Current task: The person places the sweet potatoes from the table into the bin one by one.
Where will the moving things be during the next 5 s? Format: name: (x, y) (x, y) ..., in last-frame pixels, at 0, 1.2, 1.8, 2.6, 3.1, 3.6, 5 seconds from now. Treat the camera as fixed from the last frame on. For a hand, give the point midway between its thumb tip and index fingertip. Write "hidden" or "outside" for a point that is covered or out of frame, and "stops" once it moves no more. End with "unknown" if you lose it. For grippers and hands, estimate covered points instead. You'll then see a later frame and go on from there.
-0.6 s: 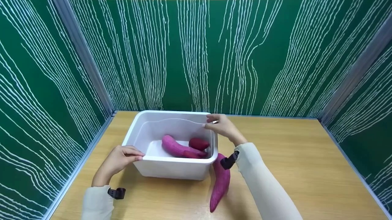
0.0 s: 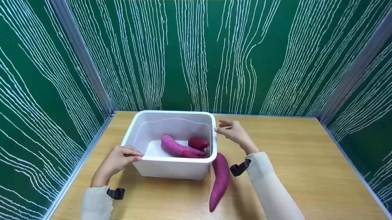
right hand: (225, 124) (234, 149) (234, 160) (232, 166) (231, 167) (232, 167) (236, 162)

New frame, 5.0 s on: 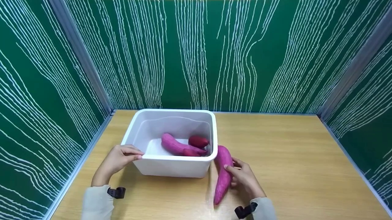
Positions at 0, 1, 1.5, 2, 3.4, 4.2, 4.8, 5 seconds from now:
long purple sweet potato: (225, 172) (229, 161) (230, 154) (232, 148) (224, 130) (211, 125) (203, 124) (201, 124)
right hand: (236, 160) (239, 147) (240, 141) (242, 133) (231, 116) (217, 110) (208, 109) (206, 110)

